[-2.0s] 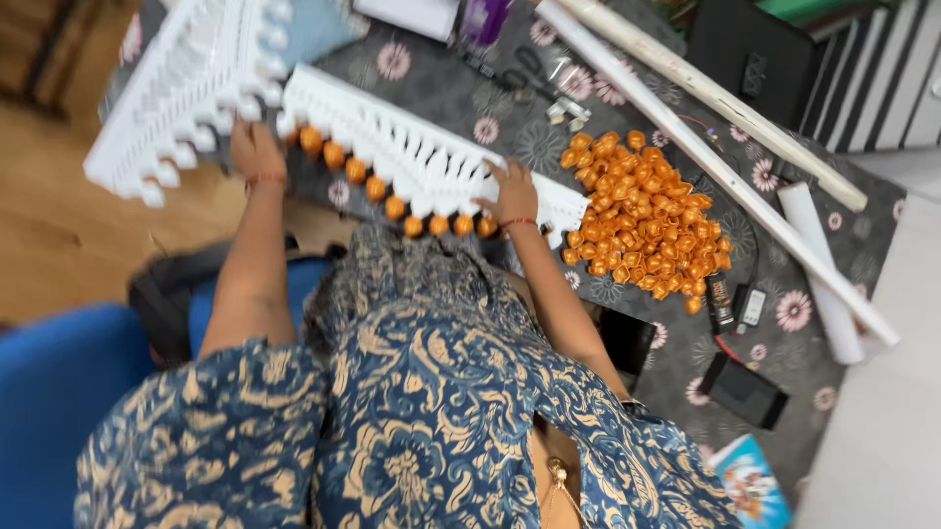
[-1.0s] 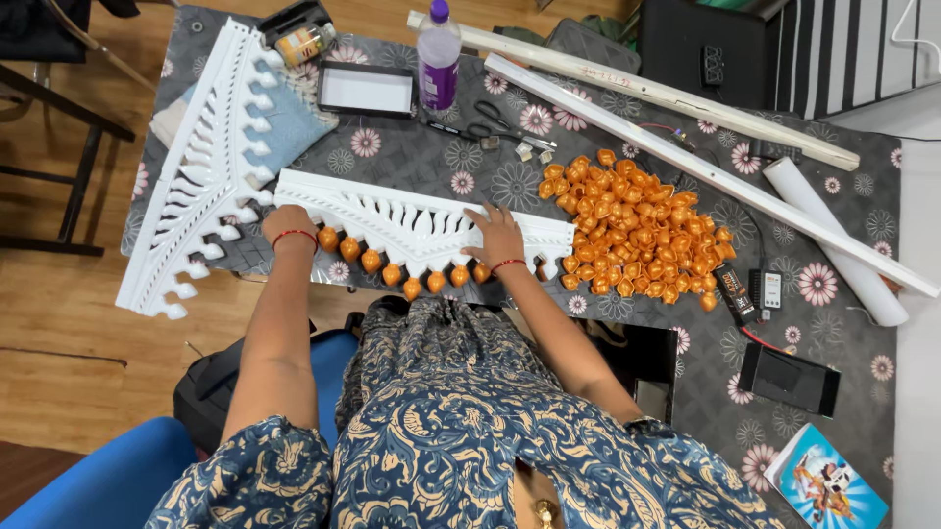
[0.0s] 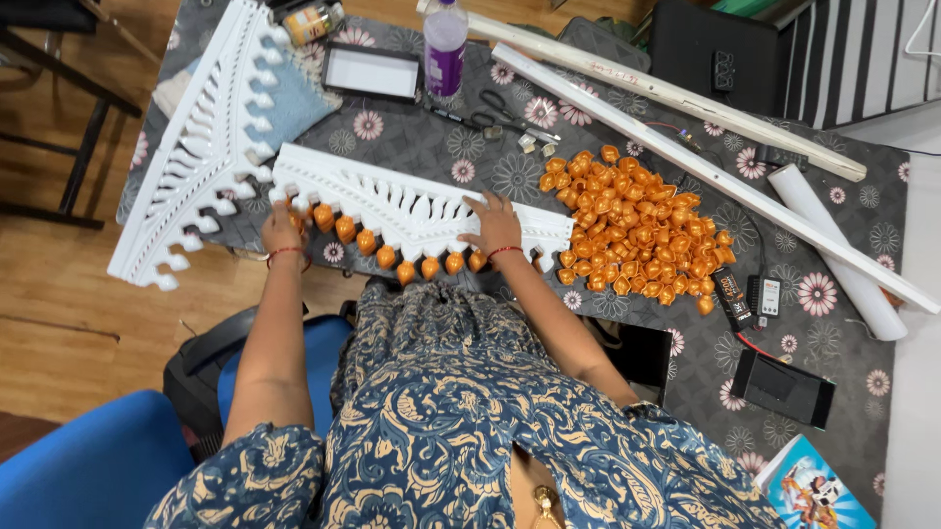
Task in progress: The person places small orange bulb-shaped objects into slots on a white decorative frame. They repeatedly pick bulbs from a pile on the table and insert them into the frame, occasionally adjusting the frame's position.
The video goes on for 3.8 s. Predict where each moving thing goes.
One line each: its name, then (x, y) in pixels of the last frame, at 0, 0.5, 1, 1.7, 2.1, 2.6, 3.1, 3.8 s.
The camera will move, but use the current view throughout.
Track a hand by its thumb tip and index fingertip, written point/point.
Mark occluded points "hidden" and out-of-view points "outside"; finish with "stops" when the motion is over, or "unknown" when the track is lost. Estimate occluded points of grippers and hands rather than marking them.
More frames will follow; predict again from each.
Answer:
bunch of orange bulbs: (321, 217) (313, 217) (325, 209) (321, 210) (319, 210) (335, 230) (413, 227) (512, 223)
left hand: (276, 188)/(300, 202) (303, 174)/(306, 180) (339, 209)/(321, 206) (318, 205)/(315, 204) (325, 207)/(325, 210) (356, 215)/(343, 208) (506, 225)/(490, 200) (358, 232)/(338, 212)
right hand: (458, 240)/(464, 195) (462, 238)/(468, 193) (463, 238)/(471, 194) (460, 241)/(465, 197) (460, 242)/(467, 197) (463, 235)/(473, 191) (502, 190)/(470, 185) (514, 192)/(505, 207)

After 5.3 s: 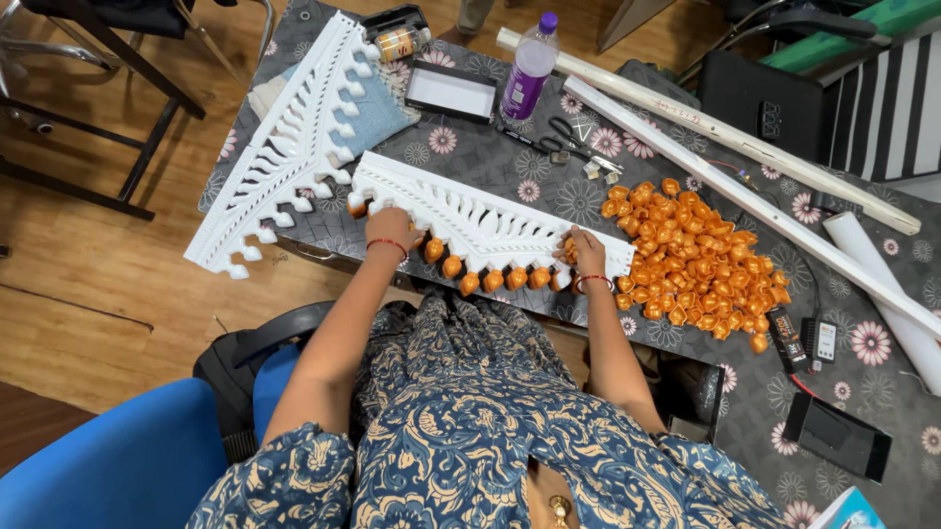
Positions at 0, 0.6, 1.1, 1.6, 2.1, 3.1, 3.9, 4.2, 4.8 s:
bunch of orange bulbs: (570, 250) (505, 240) (517, 245) (576, 244) (580, 246) (581, 244) (630, 221) (719, 206) hidden
orange bulb: (416, 235) (495, 239) hidden hidden hidden hidden hidden hidden hidden
orange bulb: (434, 251) (434, 251) hidden hidden hidden (442, 232) hidden hidden hidden
left hand: (424, 235)/(404, 227) (509, 251)/(505, 215) (465, 206)/(456, 197) (452, 254)/(451, 241) (453, 228)/(454, 233) (457, 239)/(440, 227) (475, 234)/(466, 242) (456, 257)/(447, 253) (470, 267)/(449, 263)
right hand: (573, 221)/(562, 234) (529, 209)/(493, 227) (516, 215)/(502, 228) (566, 218)/(563, 226) (568, 221)/(564, 231) (571, 219)/(567, 229) (633, 195)/(624, 201) (702, 194)/(706, 194) (651, 209)/(653, 202)

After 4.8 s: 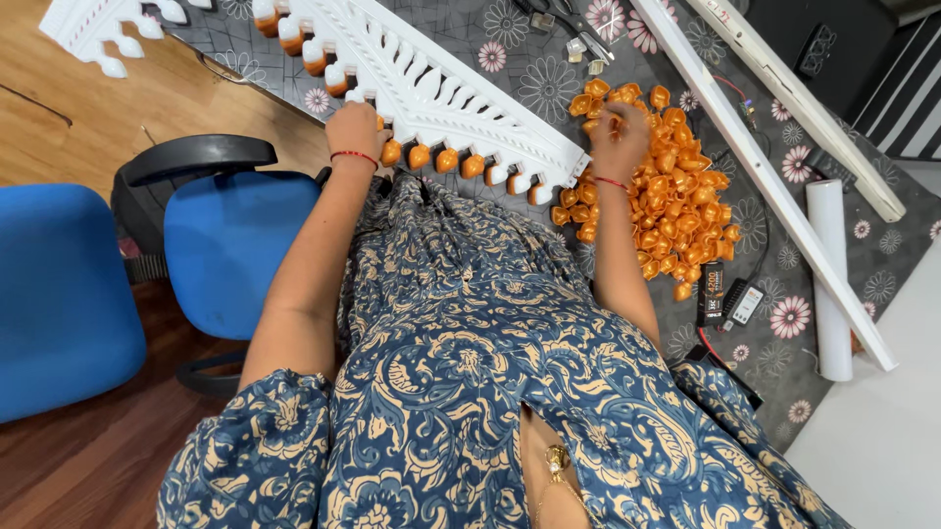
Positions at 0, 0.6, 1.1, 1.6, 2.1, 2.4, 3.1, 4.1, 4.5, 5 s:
orange bulb: (379, 125) (384, 120) hidden hidden hidden hidden (472, 108) hidden hidden hidden
orange bulb: (390, 153) (390, 153) (390, 153) (390, 153) (390, 153) (390, 153) hidden hidden hidden (493, 119)
left hand: (390, 134)/(367, 122) (396, 128)/(375, 126) (395, 125)/(375, 112) (381, 107)/(381, 111) (389, 109)/(390, 114) (386, 113)/(387, 108) (448, 92)/(455, 82) (397, 143)/(387, 135) (410, 148)/(402, 137) (472, 134)/(464, 105)
right hand: (604, 115)/(609, 107) (477, 139)/(479, 111) (475, 145)/(479, 116) (473, 145)/(478, 113) (474, 141)/(480, 109) (473, 139)/(480, 108) (471, 82)/(460, 96) (453, 123)/(461, 132) (452, 120)/(456, 125) (499, 84)/(485, 110)

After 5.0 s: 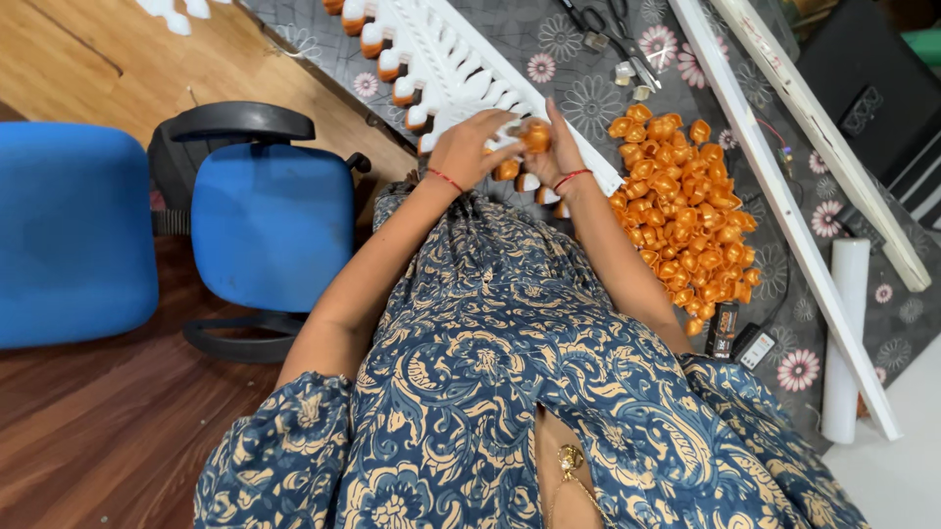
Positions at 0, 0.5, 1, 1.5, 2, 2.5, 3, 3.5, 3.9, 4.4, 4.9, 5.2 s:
left hand: (514, 150)/(510, 119) (461, 166)/(450, 151) (456, 161)/(443, 146) (470, 145)/(465, 150) (477, 133)/(474, 137) (463, 152)/(456, 130) (472, 151)/(461, 140) (458, 133)/(458, 139) (467, 146)/(462, 149) (558, 161)/(565, 122) (475, 148)/(467, 134) (488, 169)/(471, 155)
right hand: (547, 103)/(528, 127) (673, 177)/(679, 175) (555, 161)/(560, 133) (501, 165)/(496, 129) (499, 159)/(495, 120) (497, 154)/(492, 116) (499, 161)/(497, 121) (493, 166)/(484, 119) (490, 164)/(490, 120) (570, 107)/(535, 121) (656, 188)/(664, 182) (591, 157)/(597, 139)

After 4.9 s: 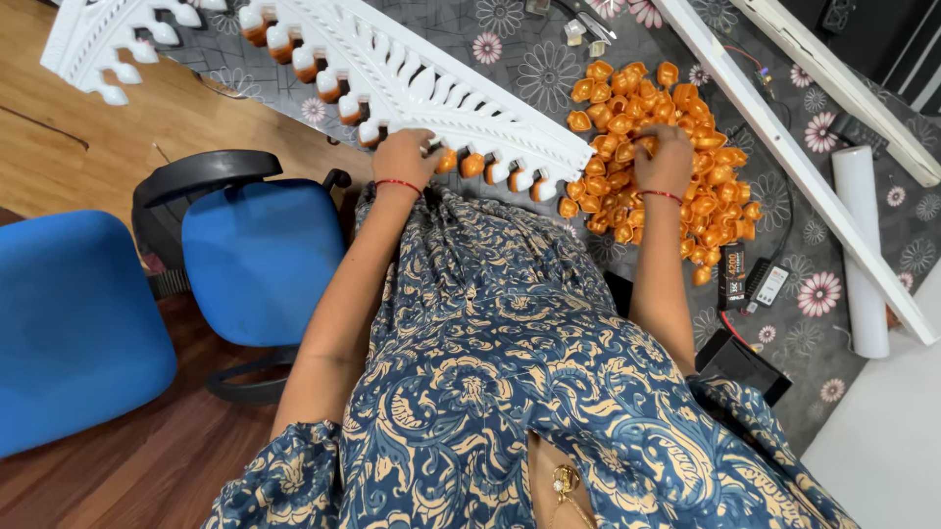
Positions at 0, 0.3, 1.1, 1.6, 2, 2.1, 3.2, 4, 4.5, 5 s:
white decorative frame: (429, 94) (429, 94) (429, 94) (429, 94) (429, 94) (429, 94) (429, 94) (429, 94) (429, 94) (399, 82)
orange bulb: (447, 160) hidden hidden (473, 160) (507, 109) (519, 111) hidden hidden hidden hidden
orange bulb: (472, 165) (472, 165) (472, 165) (472, 165) (472, 165) (472, 165) hidden (516, 153) hidden hidden
left hand: (445, 150)/(433, 137) (463, 166)/(443, 156) (452, 159)/(446, 142) (472, 164)/(461, 157) (476, 113)/(479, 104) (473, 134)/(466, 128) (475, 147)/(474, 142) (509, 154)/(511, 143) (428, 111)/(428, 100) (332, 99)/(352, 114)
right hand: (637, 145)/(643, 137) (562, 131)/(564, 112) (471, 138)/(429, 112) (460, 112)/(451, 95) (502, 76)/(488, 88) (507, 80)/(502, 95) (485, 126)/(486, 86) (512, 128)/(502, 154) (670, 148)/(691, 133) (538, 135)/(559, 100)

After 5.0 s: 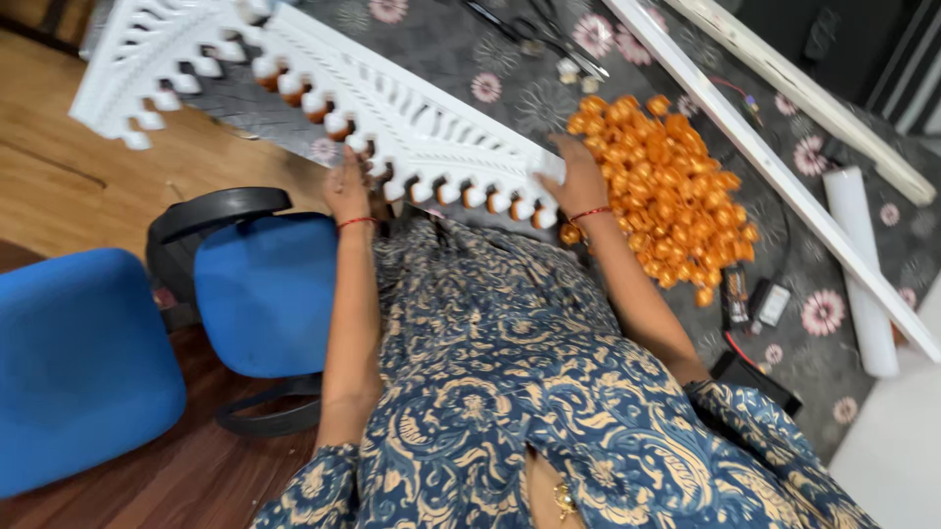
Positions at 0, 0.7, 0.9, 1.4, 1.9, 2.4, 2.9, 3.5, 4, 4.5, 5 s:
white decorative frame: (412, 129) (403, 119) (382, 117) (133, 27) outside outside outside outside stops
orange bulb: hidden hidden hidden hidden (236, 54) (236, 54) (236, 54) hidden hidden (262, 74) (483, 136)
left hand: (348, 144)/(365, 156) (363, 140)/(350, 136) (357, 143)/(344, 147) (149, 109)/(166, 114) (75, 12)/(117, 24) outside/(171, 18) (185, 34)/(184, 52) (296, 68)/(281, 57) (277, 50)/(269, 46) (282, 76)/(261, 58) (392, 87)/(377, 55)
right hand: (538, 170)/(556, 138) (502, 157)/(525, 127) (506, 147)/(511, 120) outside (405, 131)/(410, 97) (441, 136)/(443, 118) (447, 139)/(451, 125) (464, 169)/(480, 107) (462, 172)/(481, 106) (458, 161)/(476, 100) (488, 87)/(479, 101)

